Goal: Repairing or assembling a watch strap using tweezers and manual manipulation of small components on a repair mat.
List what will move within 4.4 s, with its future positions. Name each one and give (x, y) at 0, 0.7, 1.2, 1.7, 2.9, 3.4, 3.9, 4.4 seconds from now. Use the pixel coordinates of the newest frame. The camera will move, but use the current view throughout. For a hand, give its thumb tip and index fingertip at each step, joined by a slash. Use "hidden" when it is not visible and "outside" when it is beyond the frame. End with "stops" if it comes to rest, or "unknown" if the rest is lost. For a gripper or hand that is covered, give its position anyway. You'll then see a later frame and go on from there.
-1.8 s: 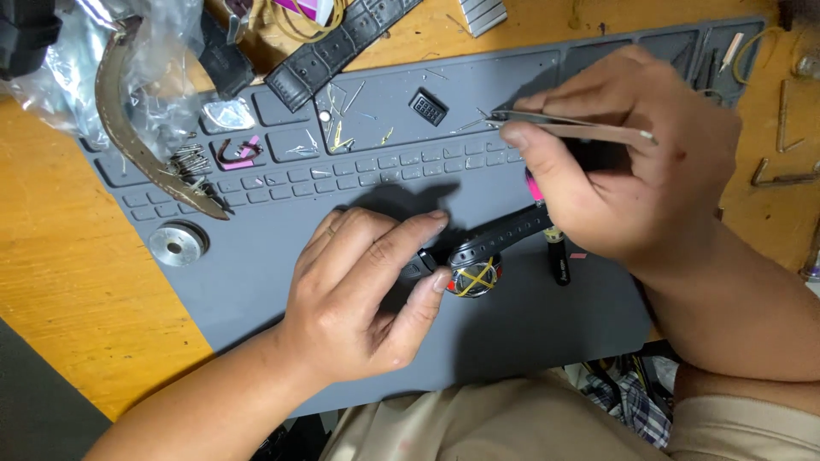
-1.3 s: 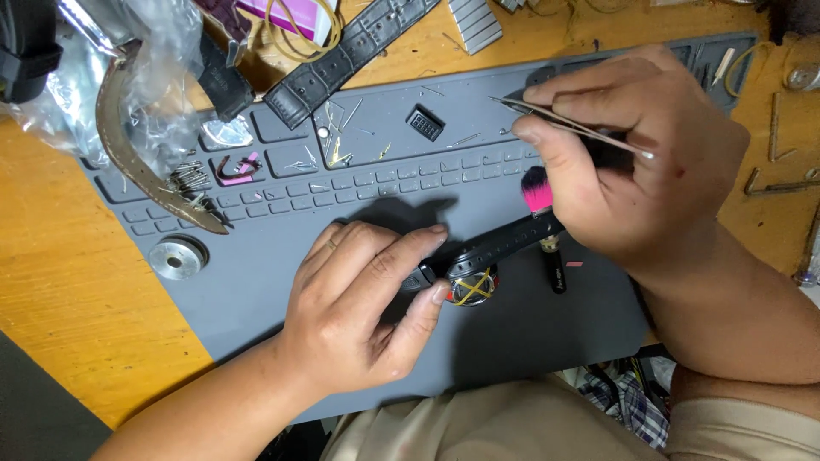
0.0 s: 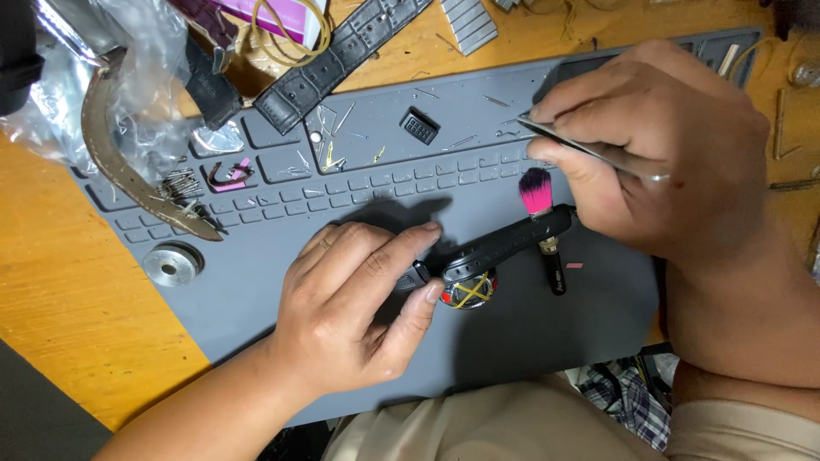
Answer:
steel tweezers: (596, 150) (625, 130) (593, 119) (597, 138) (597, 262) (687, 288) (666, 319) (624, 284)
watch case with yellow rubber band: (469, 289) (469, 289) (469, 289) (469, 289) (468, 305) (475, 277) (468, 310) (463, 309)
short black watch strap: (411, 278) (412, 276) (412, 276) (414, 281) (409, 325) (454, 330) (398, 346) (395, 336)
long black watch strap with holes: (507, 241) (507, 241) (507, 241) (507, 241) (507, 241) (481, 226) (491, 231) (491, 231)
small steel spring bar: hidden hidden hidden hidden (467, 283) (539, 291) (523, 319) (491, 300)
left hand: (432, 282)/(430, 232) (431, 282)/(430, 233) (431, 281)/(431, 233) (436, 280)/(432, 232) (444, 334)/(449, 326) (479, 320)/(482, 277) (451, 339)/(450, 324) (446, 320)/(443, 324)
right hand: (527, 141)/(543, 127) (529, 109)/(551, 104) (507, 99)/(553, 104) (516, 111)/(557, 129) (554, 263)/(589, 256) (653, 292)/(634, 275) (614, 303)/(655, 303) (559, 273)/(615, 276)

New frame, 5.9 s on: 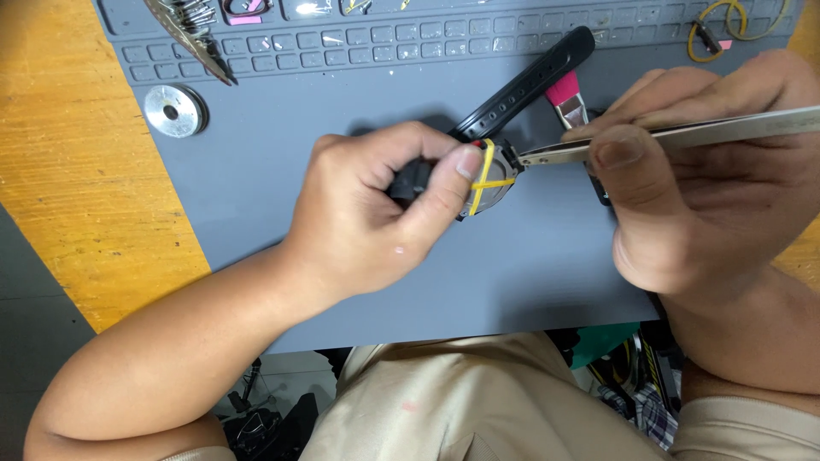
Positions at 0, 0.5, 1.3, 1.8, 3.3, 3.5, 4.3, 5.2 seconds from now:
steel tweezers: (676, 137) (712, 136) (712, 148) (691, 147) (674, 139) (670, 144) (657, 150) (691, 150)
watch case with yellow rubber band: (487, 179) (483, 171) (490, 155) stops
short black watch strap: (410, 182) (438, 180) (490, 184) (494, 189) (449, 242) (450, 244) (450, 241) (480, 214)
small steel spring bar: (519, 160) (539, 159) (533, 196) (524, 200) (524, 212) (521, 214) (512, 211) (537, 221)
left hand: (476, 161)/(468, 184) (471, 216)/(476, 150) (478, 190)/(507, 157) (484, 194)/(512, 164) (529, 250)/(519, 180) (531, 242)/(520, 184) (532, 242)/(507, 185) (476, 203)/(506, 179)
right hand: (604, 120)/(633, 140) (634, 124)/(701, 125) (618, 150)/(705, 139) (608, 152)/(673, 151) (607, 153)/(660, 154) (599, 158)/(655, 159) (594, 161)/(645, 160) (620, 158)/(668, 164)

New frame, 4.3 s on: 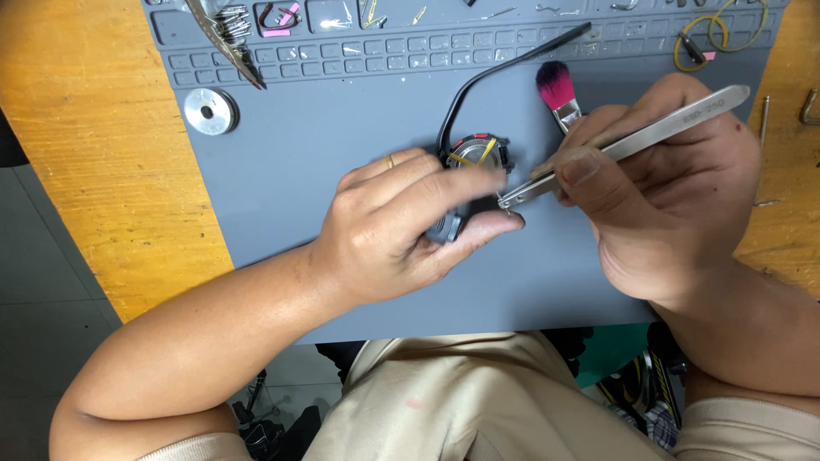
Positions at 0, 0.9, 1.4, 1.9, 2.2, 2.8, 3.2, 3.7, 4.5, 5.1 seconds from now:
steel tweezers: (625, 146) (654, 145) (633, 142) (624, 142) (625, 140) (631, 138) (619, 146) (685, 137) (525, 151) (525, 151)
watch case with yellow rubber band: (478, 154) (478, 154) (478, 154) (478, 154) (478, 154) (478, 154) (478, 154) (478, 154) (473, 188) (482, 173)
short black watch strap: (445, 227) (472, 204) (481, 193) (487, 204) (487, 201) (467, 205) (468, 207) (466, 212) (481, 268) (564, 121)
small steel spring bar: (501, 202) (523, 211) (516, 215) (513, 215) (514, 213) (516, 206) (505, 209) hidden hidden hidden
left hand: (517, 228)/(495, 176) (467, 193)/(496, 173) (471, 191)/(498, 183) (480, 198)/(504, 192) (477, 193)/(501, 187) (497, 218)/(502, 174) (516, 224)/(496, 168) (501, 215)/(496, 181) (496, 310)/(521, 251) (506, 205)/(475, 143)
right hand: (571, 157)/(617, 156) (593, 153)/(636, 159) (582, 158)/(624, 157) (575, 157)/(613, 158) (577, 152)/(617, 158) (581, 150)/(622, 154) (567, 157)/(605, 160) (611, 138)/(659, 124) (515, 241)/(506, 198) (562, 138)/(604, 104)

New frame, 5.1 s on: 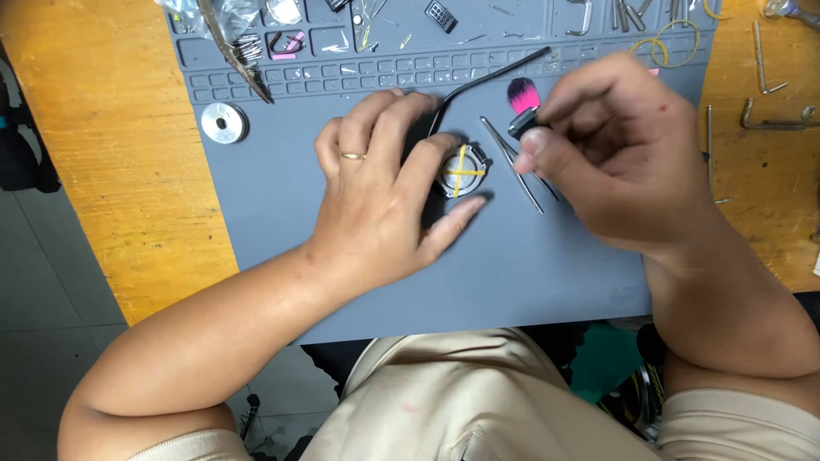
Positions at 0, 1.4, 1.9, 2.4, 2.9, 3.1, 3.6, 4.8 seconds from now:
watch case with yellow rubber band: (461, 172) (455, 175) (453, 187) (452, 186) (454, 180) (453, 178) (450, 174) (417, 182)
short black watch strap: (525, 123) (581, 189) (565, 201) (563, 207) (565, 201) (561, 202) (551, 199) (499, 215)
left hand: (482, 197)/(453, 144) (459, 198)/(459, 139) (455, 202)/(461, 150) (456, 202)/(459, 146) (457, 196)/(460, 141) (459, 195)/(461, 141) (454, 190)/(460, 138) (455, 192)/(447, 167)
right hand: (525, 137)/(556, 108) (523, 169)/(543, 137) (518, 183)/(541, 160) (511, 173)/(526, 168) (505, 183)/(517, 167) (500, 177)/(512, 166) (496, 178)/(508, 158) (484, 222)/(485, 177)

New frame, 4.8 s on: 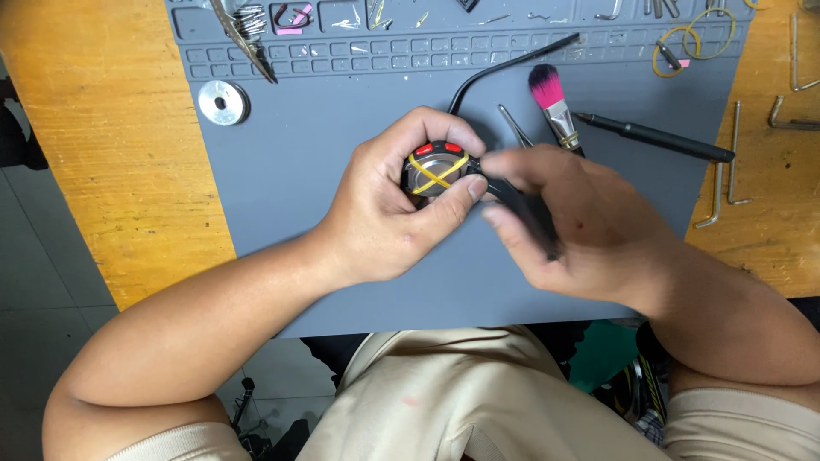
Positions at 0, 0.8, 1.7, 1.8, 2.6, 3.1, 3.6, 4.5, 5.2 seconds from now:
watch case with yellow rubber band: (437, 169) (441, 177) (442, 177) (443, 174) (445, 181) (453, 173) (442, 147) (451, 122) (447, 121)
short black watch strap: (523, 207) (519, 220) (515, 224) (514, 220) (514, 228) (527, 231) (520, 193) (531, 166) (533, 170)
black screwdriver handle: (656, 137) (626, 99) (751, 40) (746, 39) (721, 79) hidden hidden hidden hidden
metal screwdriver bit: (578, 115) (601, 90) (606, 121) stops
dark metal screwdriver bit: (669, 56) hidden hidden (674, 40) (638, 69) (647, 71) stops
left hand: (479, 181)/(472, 154) (484, 191)/(475, 170) (484, 191)/(478, 171) (482, 190)/(478, 168) (488, 199)/(482, 177) (496, 195)/(486, 175) (489, 163)/(472, 143) (503, 135)/(480, 126) (497, 141)/(480, 126)
right hand: (502, 214)/(505, 166) (628, 115)/(621, 91) (682, 61)/(688, 34) (695, 49)/(710, 40) (664, 70)/(677, 52) outside (765, 16)/(782, 3) outside outside

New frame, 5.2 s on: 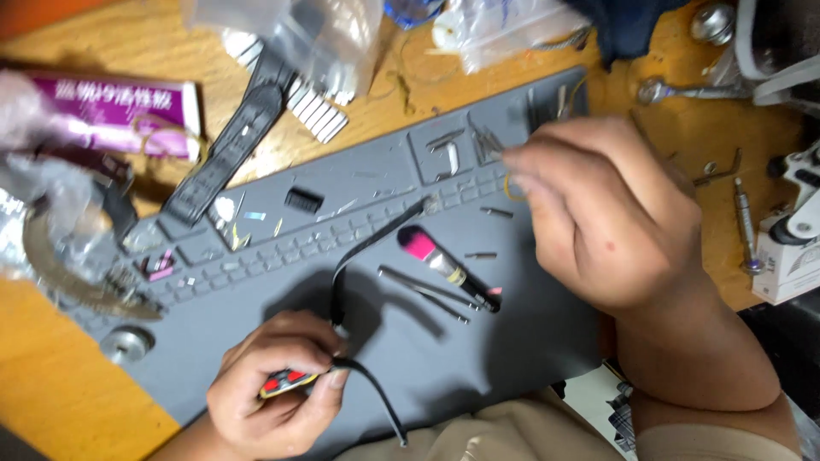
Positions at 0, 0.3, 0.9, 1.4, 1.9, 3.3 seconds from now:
watch case with yellow rubber band: (287, 382) outside outside outside outside outside
short black watch strap: (381, 393) outside outside outside outside outside
black screwdriver handle: hidden (524, 276) (436, 403) (449, 384) (467, 382) hidden
slim silver screwdriver bit: (493, 150) (448, 250) (373, 412) (367, 417) (362, 423) (391, 341)
left hand: (342, 375)/(324, 365) (365, 457)/(376, 436) outside/(396, 458) outside outside (349, 454)/(344, 441)
right hand: (526, 163)/(511, 157) (430, 323)/(397, 320) (404, 382)/(401, 391) (410, 373)/(393, 367) (447, 355)/(393, 351) (418, 325)/(399, 307)

